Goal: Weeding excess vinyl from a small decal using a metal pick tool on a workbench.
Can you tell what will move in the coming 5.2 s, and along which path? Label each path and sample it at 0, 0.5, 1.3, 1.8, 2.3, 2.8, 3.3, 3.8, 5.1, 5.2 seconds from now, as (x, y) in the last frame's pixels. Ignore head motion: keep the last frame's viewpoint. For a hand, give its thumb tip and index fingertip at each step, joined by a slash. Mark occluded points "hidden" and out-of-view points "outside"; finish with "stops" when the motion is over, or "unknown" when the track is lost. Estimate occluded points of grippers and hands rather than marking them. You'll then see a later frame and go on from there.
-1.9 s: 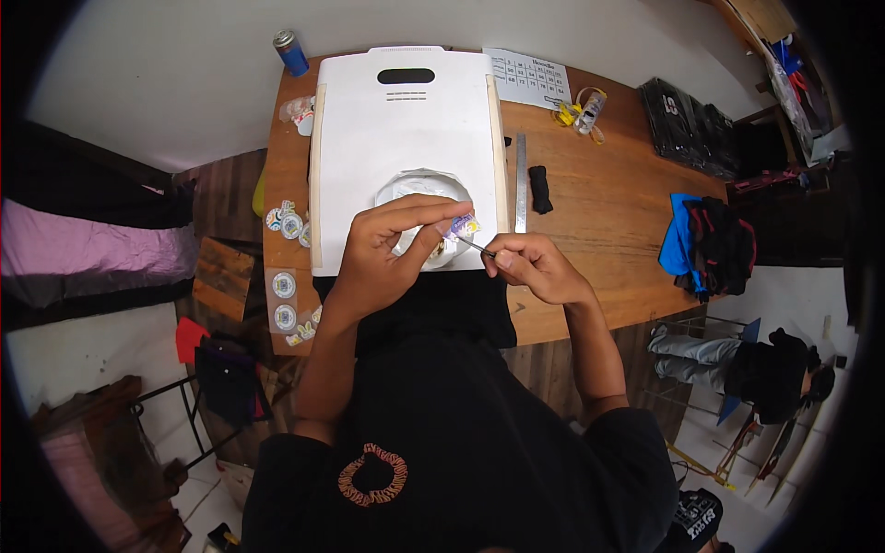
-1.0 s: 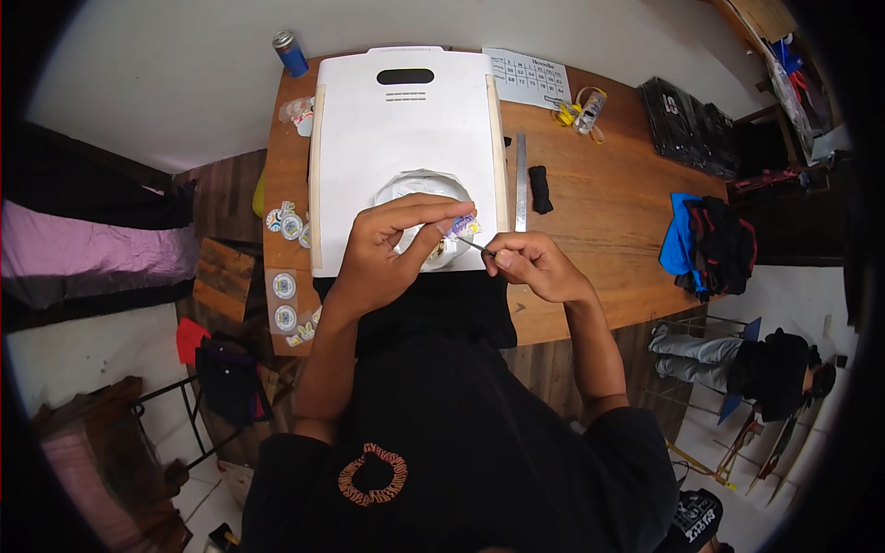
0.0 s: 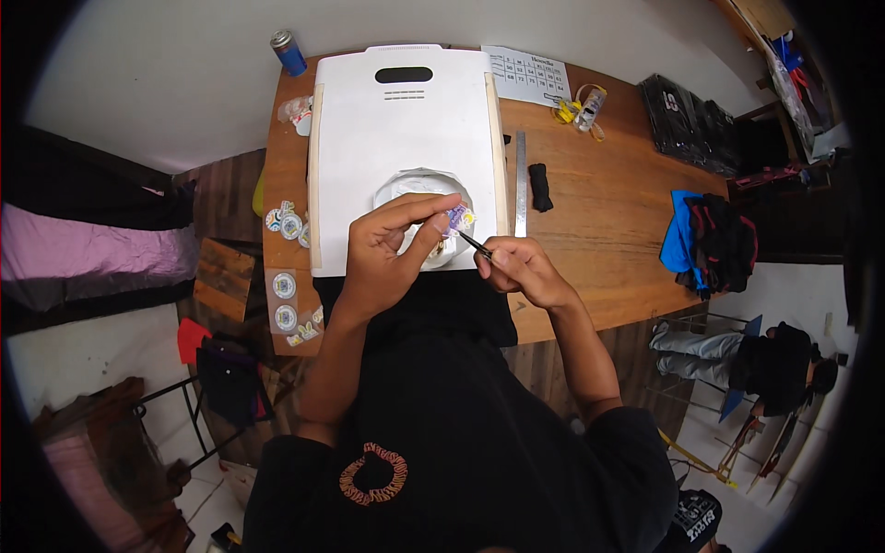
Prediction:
small purple and yellow decal: (459, 217) (450, 212) (456, 212) (456, 211) (449, 206) (445, 209) (442, 212) (447, 215) hidden hidden
left hand: (439, 219)/(449, 194) (435, 218)/(434, 188) (438, 218)/(439, 191) (438, 219)/(438, 189) (434, 214)/(433, 185) (431, 216)/(428, 189) (422, 219)/(428, 195) (426, 219)/(434, 194) unknown
right hand: (491, 249)/(480, 274) (488, 242)/(475, 261) (491, 243)/(476, 261) (490, 241)/(478, 260) (491, 240)/(476, 260) (493, 226)/(466, 245) (486, 247)/(461, 262) (489, 248)/(468, 268) stops

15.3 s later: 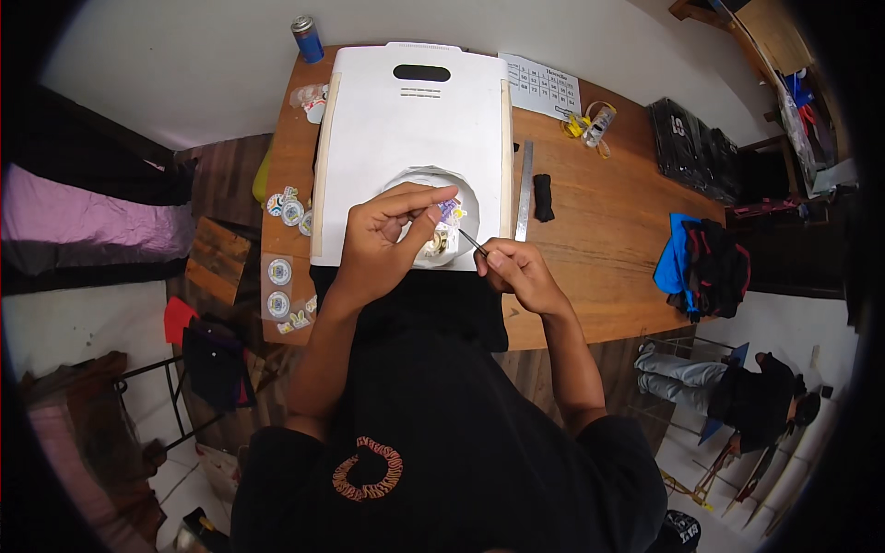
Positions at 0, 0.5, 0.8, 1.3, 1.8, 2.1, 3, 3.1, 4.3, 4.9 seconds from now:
black metal snips (pick tool): (480, 249) (492, 221) (470, 236) (473, 251) stops
left hand: (434, 210)/(450, 185) (428, 206)/(432, 180) (424, 209)/(429, 186) (431, 214)/(435, 190) (432, 219)/(438, 194) (431, 221)/(438, 196) (426, 221)/(433, 198) (428, 224)/(433, 199) (427, 227)/(433, 199) (432, 227)/(444, 204)
right hand: (486, 248)/(480, 270) (499, 217)/(470, 228) (475, 243)/(456, 254) (479, 252)/(462, 268) (477, 254)/(463, 269) (478, 251)/(462, 270) (477, 255)/(460, 270) (476, 255)/(459, 270) (482, 257)/(462, 275) (483, 259)/(467, 279)

